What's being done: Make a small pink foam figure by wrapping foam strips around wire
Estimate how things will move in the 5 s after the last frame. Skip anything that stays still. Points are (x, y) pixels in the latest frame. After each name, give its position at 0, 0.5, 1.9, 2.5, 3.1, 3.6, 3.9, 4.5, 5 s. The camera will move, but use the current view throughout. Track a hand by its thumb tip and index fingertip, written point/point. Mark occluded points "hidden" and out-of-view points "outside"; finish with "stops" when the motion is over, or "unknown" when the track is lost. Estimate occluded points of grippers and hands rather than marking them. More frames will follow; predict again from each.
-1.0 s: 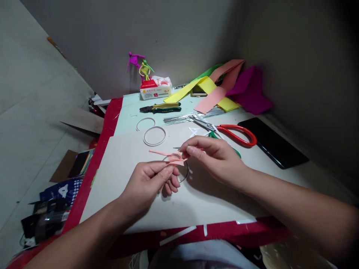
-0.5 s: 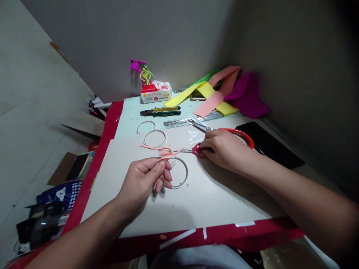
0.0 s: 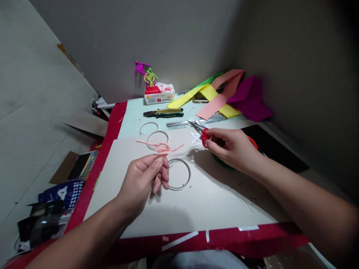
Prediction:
small pink foam and wire figure: (162, 149) (164, 150) (169, 154) (171, 155) (167, 153) (169, 156) (169, 156) (178, 161) (172, 158)
small red-handled scissors: (203, 135) (189, 156) (191, 159) (189, 160) (193, 153) (192, 155) (192, 156) (202, 155) (192, 156)
left hand: (164, 159)/(169, 169) (166, 158)/(169, 169) (171, 162)/(172, 174) (173, 164)/(175, 176) (168, 158)/(174, 167) (171, 161)/(177, 164) (171, 161)/(178, 165) (180, 167)/(183, 181) (173, 163)/(181, 169)
right hand: (207, 142)/(207, 147) (196, 162)/(203, 157) (204, 160)/(208, 163) (202, 163)/(206, 165) (202, 158)/(207, 157) (199, 159)/(206, 159) (199, 161)/(202, 161) (197, 162)/(195, 154) (202, 160)/(203, 157)

